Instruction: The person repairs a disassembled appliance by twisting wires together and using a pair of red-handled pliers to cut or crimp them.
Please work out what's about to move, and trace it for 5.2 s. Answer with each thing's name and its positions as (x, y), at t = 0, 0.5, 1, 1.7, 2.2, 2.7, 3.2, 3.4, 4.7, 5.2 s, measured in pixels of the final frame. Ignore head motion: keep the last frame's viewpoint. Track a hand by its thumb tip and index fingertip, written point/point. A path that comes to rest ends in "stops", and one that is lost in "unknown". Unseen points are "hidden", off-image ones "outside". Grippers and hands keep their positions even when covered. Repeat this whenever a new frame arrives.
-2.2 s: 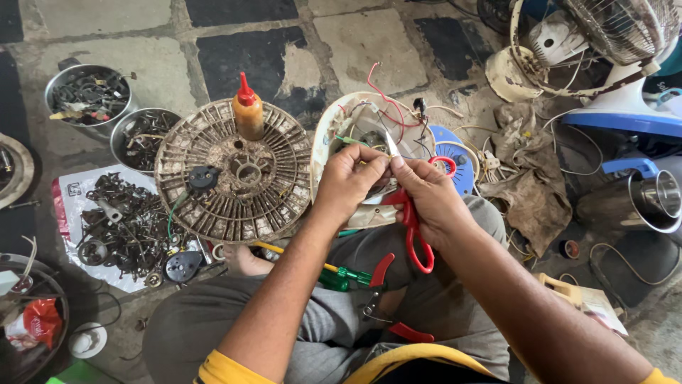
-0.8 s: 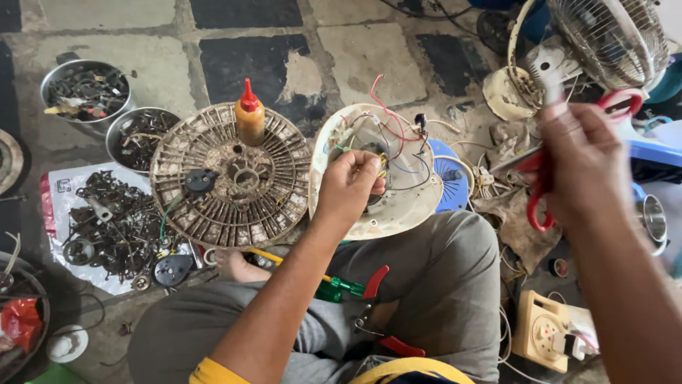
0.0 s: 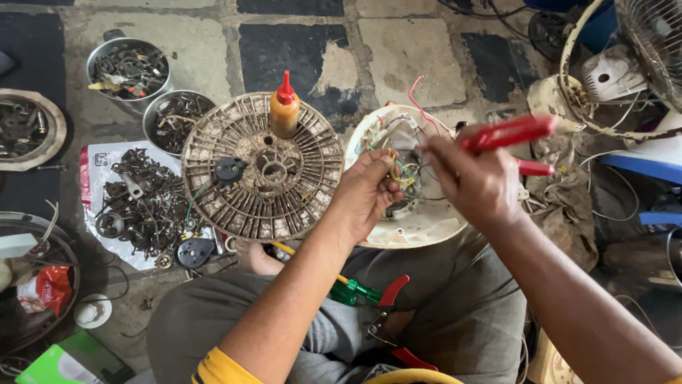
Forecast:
red-handled scissors: (474, 144) (460, 139) (480, 129) (457, 136) (453, 157) (466, 126) (460, 120) (569, 97) (453, 222) (436, 220)
thin yellow wires: (397, 173) (395, 169) (395, 168) (405, 171) (411, 168) (405, 174) (407, 181) (409, 174) stops
left hand: (387, 158)/(391, 153) (384, 157)/(387, 151) (384, 157)/(390, 151) (398, 161)/(406, 160) (407, 168)/(410, 162) (402, 164)/(409, 165) (408, 169)/(413, 168) (405, 168)/(410, 166) (396, 162)/(397, 164) (409, 174)/(410, 172)
right hand: (426, 152)/(427, 140) (421, 151)/(422, 138) (434, 135)/(438, 123) (426, 177)/(418, 150) (418, 168)/(426, 171) (430, 168)/(430, 138) (433, 183)/(440, 150) (478, 160)/(508, 121) (441, 191)/(432, 180) (423, 174)/(411, 190)

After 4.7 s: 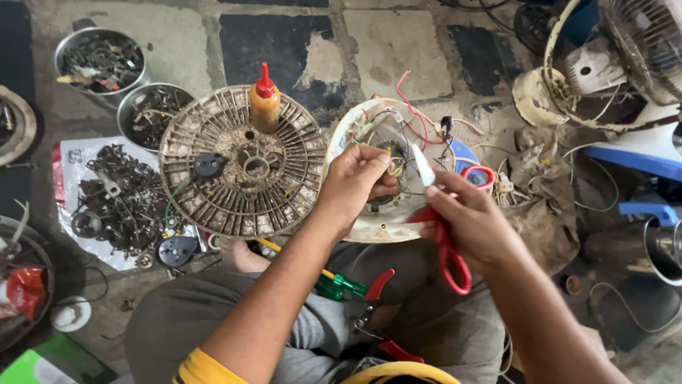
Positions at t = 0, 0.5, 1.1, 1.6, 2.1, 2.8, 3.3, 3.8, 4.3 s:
red-handled scissors: (442, 219) (425, 217) (523, 169) (448, 130) (459, 132) (454, 139) (511, 155) (431, 213) (441, 199)
thin yellow wires: (393, 163) (398, 166) (389, 163) (382, 161) (392, 171) (395, 171) (393, 171) (397, 173) (400, 176)
left hand: (384, 158)/(386, 160) (398, 170)/(398, 168) (382, 156)/(385, 157) (369, 153)/(374, 148) (388, 163)/(392, 159) (400, 171)/(404, 170) (389, 172)/(392, 166) (399, 174)/(396, 171) (405, 178)/(399, 174)
right hand: (430, 187)/(420, 176) (412, 170)/(400, 186) (524, 118)/(517, 141) (409, 153)/(406, 132) (419, 163)/(423, 142) (406, 174)/(422, 168) (488, 128)/(489, 133) (411, 180)/(412, 189) (415, 175)/(416, 193)

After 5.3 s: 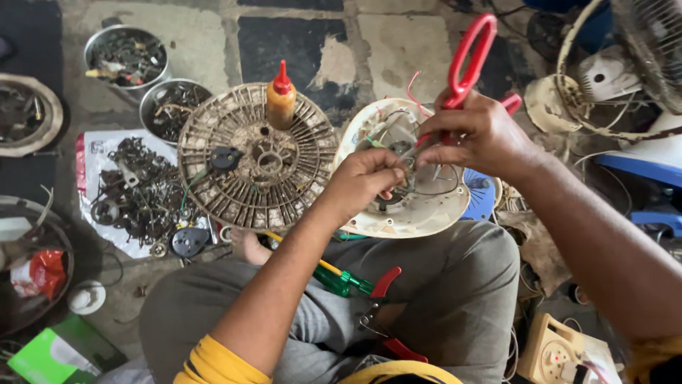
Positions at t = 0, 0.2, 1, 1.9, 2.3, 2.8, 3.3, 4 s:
red-handled scissors: (456, 101) (431, 103) (435, 111) (430, 222) (462, 222) (477, 117) (456, 121) (473, 133)
thin yellow wires: (406, 171) (400, 172) (408, 182) (413, 164) (417, 163) (390, 154) stops
left hand: (399, 173)/(403, 176) (402, 179)/(405, 179) (405, 183)/(407, 184) (414, 178)/(409, 172) (416, 175)/(410, 170) (377, 145)/(385, 135) stops
right hand: (423, 168)/(422, 134) (422, 175)/(413, 143) (431, 186)/(429, 153) (427, 184)/(413, 183) (463, 161)/(456, 182) (431, 142)/(428, 115) (412, 147)/(405, 119) (420, 148)/(415, 120)

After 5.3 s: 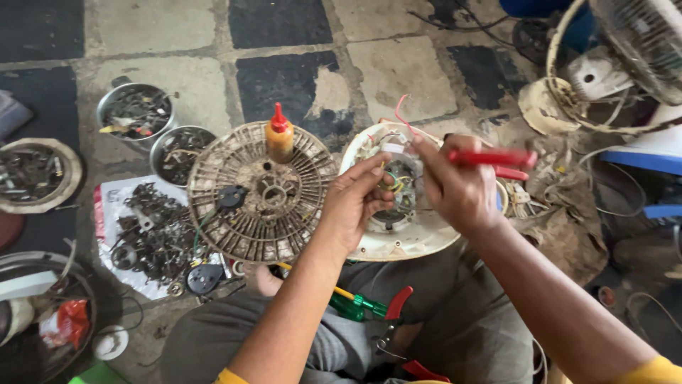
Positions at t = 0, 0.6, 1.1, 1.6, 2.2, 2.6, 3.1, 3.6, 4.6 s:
red-handled scissors: (469, 158) (471, 167) (487, 147) (486, 322) (475, 323) stops
thin yellow wires: (392, 178) (402, 163) (405, 174) (403, 170) (402, 170) (397, 174) (404, 173) (402, 169) (399, 176)
left hand: (377, 171)/(386, 157) (398, 166)/(400, 157) (399, 169)/(404, 159) (396, 170)/(404, 162) (394, 172)/(398, 167) (391, 174)/(395, 175) (400, 178)/(397, 178) stops
right hand: (424, 157)/(420, 136) (440, 171)/(436, 147) (447, 166)/(448, 139) (495, 311)/(483, 281) (407, 184)/(404, 174) (403, 181)/(403, 181) (413, 176)/(409, 177) (413, 172)/(410, 172) (405, 179)/(406, 174)

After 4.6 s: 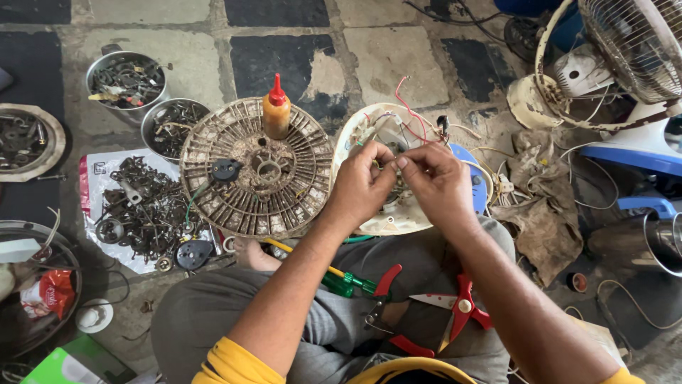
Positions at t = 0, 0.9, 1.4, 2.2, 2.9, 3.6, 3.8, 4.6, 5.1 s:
thin yellow wires: (395, 160) (400, 166) (406, 169) (405, 170) (406, 168) (404, 170) (405, 171) (391, 162) (398, 174)
left hand: (395, 164)/(389, 161) (399, 169)/(398, 162) (398, 170)/(400, 163) (397, 170)/(400, 164) (398, 169)/(399, 163) (396, 170)/(398, 164) (398, 170)/(399, 165) (381, 152)/(382, 139) (266, 138)/(261, 112)
right hand: (402, 164)/(402, 159) (417, 177)/(411, 163) (416, 177)/(415, 174) (413, 181)/(413, 172) (411, 182)/(412, 173) (410, 184)/(413, 176) (409, 180)/(413, 174) (462, 231)/(458, 234) (478, 242)/(475, 241)

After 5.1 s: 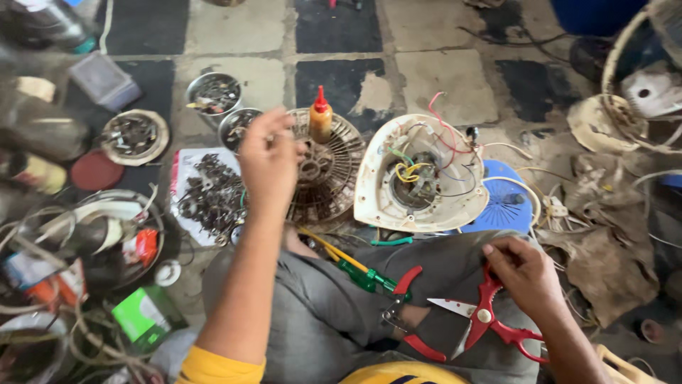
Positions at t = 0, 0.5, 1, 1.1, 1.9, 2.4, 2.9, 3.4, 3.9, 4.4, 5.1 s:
thin yellow wires: (408, 172) (408, 172) (408, 172) (408, 172) (393, 175) (398, 172) (411, 170) stops
left hand: (286, 134)/(283, 113) (282, 191)/(280, 188) (313, 206)/(319, 197) (312, 204)/(319, 193) (382, 159)/(385, 143) (393, 172)/(395, 158) (399, 176)/(401, 167) stops
right hand: (488, 251)/(487, 251) (497, 245)/(495, 248) (491, 240)/(490, 242) (488, 239)/(487, 242) (404, 179)/(405, 174) (406, 180)/(408, 173) (421, 176)/(424, 172) (423, 177)/(424, 163) (417, 175)/(416, 175) (416, 183)/(412, 171) (414, 183)/(413, 171)

